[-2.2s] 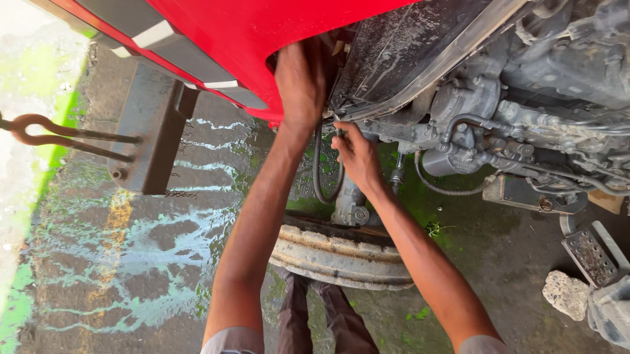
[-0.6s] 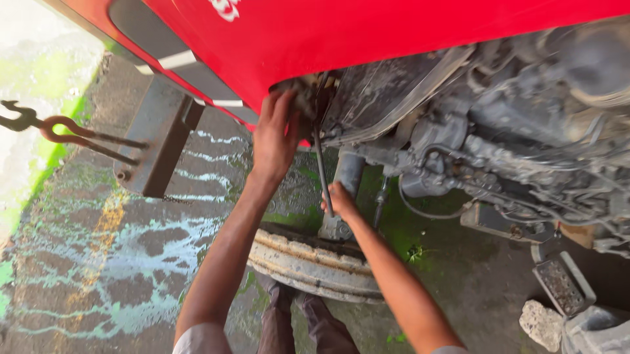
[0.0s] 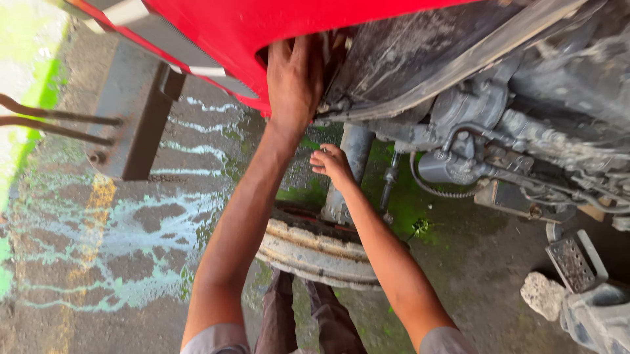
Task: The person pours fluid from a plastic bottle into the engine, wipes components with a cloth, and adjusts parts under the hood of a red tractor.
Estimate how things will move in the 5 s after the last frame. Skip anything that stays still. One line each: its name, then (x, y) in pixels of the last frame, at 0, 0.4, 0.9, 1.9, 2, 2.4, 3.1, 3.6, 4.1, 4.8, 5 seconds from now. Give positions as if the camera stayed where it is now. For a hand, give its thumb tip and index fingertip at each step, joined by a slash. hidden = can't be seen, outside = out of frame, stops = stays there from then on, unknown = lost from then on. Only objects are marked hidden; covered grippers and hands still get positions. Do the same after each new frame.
grey rubber hose: (303, 160) (291, 167) (284, 179) (363, 163) (368, 163) (350, 153) (351, 174) (344, 146) (314, 131) (264, 164) (267, 172)
dark dirty cloth: (325, 47) (324, 64) (303, 72) (359, 265) (369, 258) (361, 262) (290, 233) (292, 207) (280, 221) (264, 250) (283, 263)
left hand: (313, 52)/(309, 22) (314, 67)/(312, 38) (301, 86)/(300, 61) (353, 251)/(354, 241) (358, 249)/(359, 236) (365, 236)/(362, 228) (282, 215)/(284, 198) (288, 193)/(295, 179) (288, 202)/(289, 190) (257, 226)/(259, 214) (281, 240)/(287, 229)
right hand: (317, 151)/(319, 146) (308, 150)/(306, 146) (309, 152)/(314, 146) (369, 226)/(371, 231) (374, 229)/(374, 233) (355, 212)/(352, 214) (311, 189)/(306, 195) (304, 157)/(304, 155) (295, 178)/(296, 180) (280, 218)/(277, 217) (297, 218)/(295, 218)

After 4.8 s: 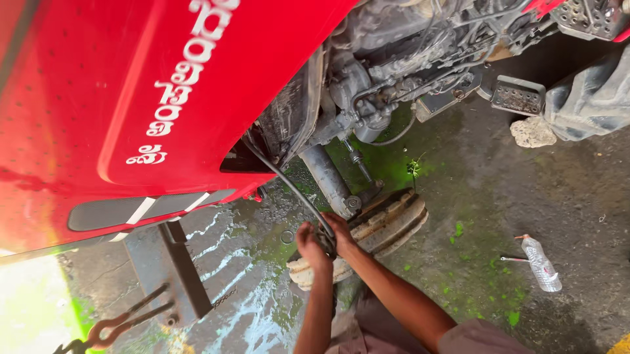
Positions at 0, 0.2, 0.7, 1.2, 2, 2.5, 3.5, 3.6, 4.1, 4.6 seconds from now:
grey rubber hose: (287, 183) (292, 185) (309, 160) (327, 157) (333, 147) (340, 148) (331, 134) (327, 131) (310, 142) (309, 138)
dark dirty cloth: (327, 243) (345, 243) (388, 228) (392, 229) (399, 231) (386, 220) (356, 219) (353, 214) (347, 210) (347, 206)
left hand: (310, 229)/(307, 221) (333, 227)/(332, 218) (378, 213)/(373, 207) (384, 209)/(376, 208) (391, 210)/(378, 197) (383, 201)/(376, 194) (348, 203)/(347, 201) (349, 203)/(349, 199) (340, 197)/(338, 193) (340, 192)/(337, 188)
right hand: (323, 213)/(320, 214) (333, 202)/(331, 204) (360, 184)/(360, 187) (366, 201)/(362, 204) (369, 189)/(364, 189) (370, 188)/(371, 195) (369, 181)/(369, 180) (369, 178)/(368, 177) (351, 179)/(355, 179) (349, 187)/(354, 183)

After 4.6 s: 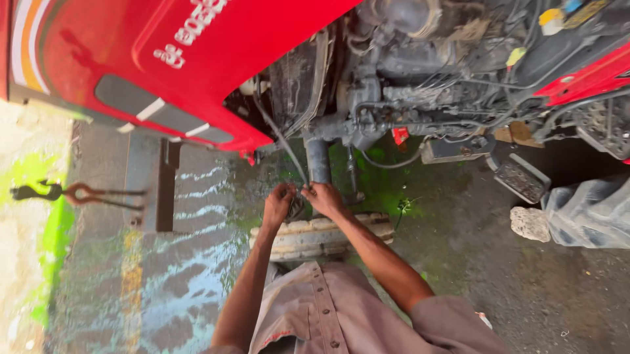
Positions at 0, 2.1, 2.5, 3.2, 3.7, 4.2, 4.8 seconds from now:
grey rubber hose: (282, 140) hidden (272, 60) (292, 57) (263, 82) (234, 107) hidden
dark dirty cloth: (295, 206) (242, 91) (220, 75) (245, 90) (253, 97) (292, 146) (491, 246)
left hand: (293, 193)/(293, 190) (219, 86)/(220, 87) (229, 65)/(212, 60) (244, 91)/(227, 74) (245, 91)/(228, 80) (275, 124)/(266, 111) (486, 270)/(491, 270)
right hand: (301, 191)/(308, 190) (272, 39)/(269, 38) (273, 61)/(270, 44) (307, 45)/(303, 32) outside (320, 44)/(314, 28) (491, 224)/(473, 216)

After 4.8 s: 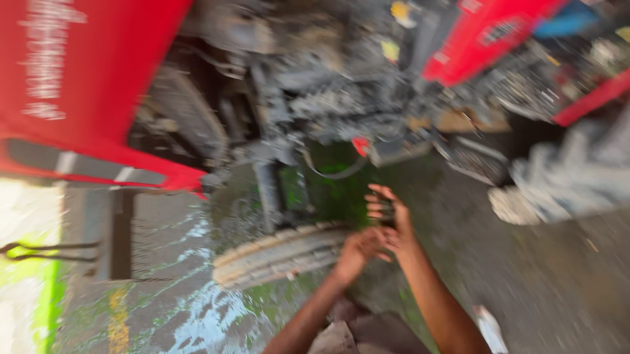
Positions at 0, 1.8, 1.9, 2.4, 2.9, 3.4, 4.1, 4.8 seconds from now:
left hand: (372, 232)/(381, 232) outside outside outside outside (324, 22)/(311, 12) (211, 140)/(212, 145) (157, 124)/(152, 124)

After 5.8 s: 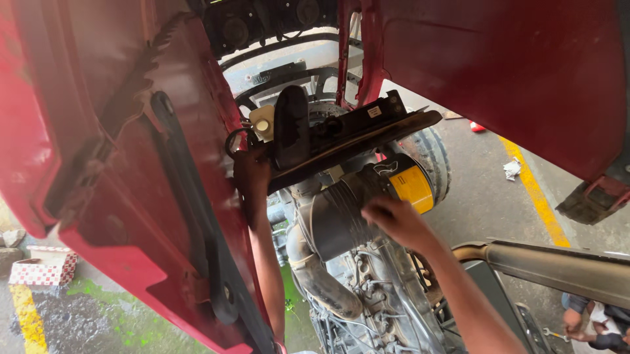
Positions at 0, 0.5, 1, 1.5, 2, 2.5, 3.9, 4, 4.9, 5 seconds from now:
left hand: (263, 155)/(263, 145) (266, 151)/(264, 142) (263, 152)/(265, 135) (263, 148)/(264, 134) (343, 148)/(342, 128) (312, 124)/(308, 121) (303, 146)/(301, 138) (304, 146)/(301, 139) (308, 143)/(306, 137) (309, 143)/(305, 138)
right hand: (363, 214)/(364, 217) (360, 290)/(359, 270) (320, 136)/(313, 128) (311, 144)/(304, 141) (316, 136)/(315, 127) (320, 131)/(319, 125) (326, 121)/(324, 119) stops

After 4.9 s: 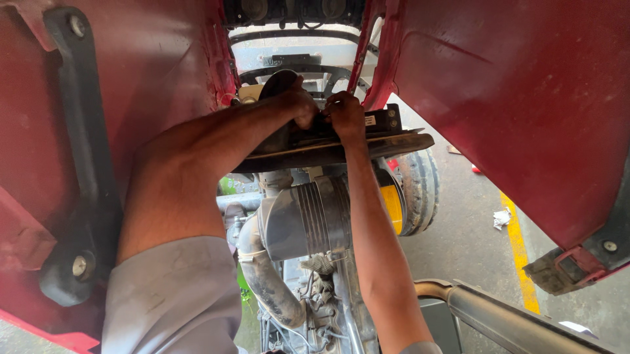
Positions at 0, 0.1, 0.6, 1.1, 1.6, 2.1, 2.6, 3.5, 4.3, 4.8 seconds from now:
left hand: (305, 125)/(305, 118) (306, 125)/(304, 120) (304, 124)/(301, 121) (296, 124)/(295, 120) (300, 124)/(297, 121) (300, 119)/(297, 119) (311, 117)/(305, 119) (305, 123)/(301, 127) (302, 120)/(299, 120) (298, 125)/(295, 126)

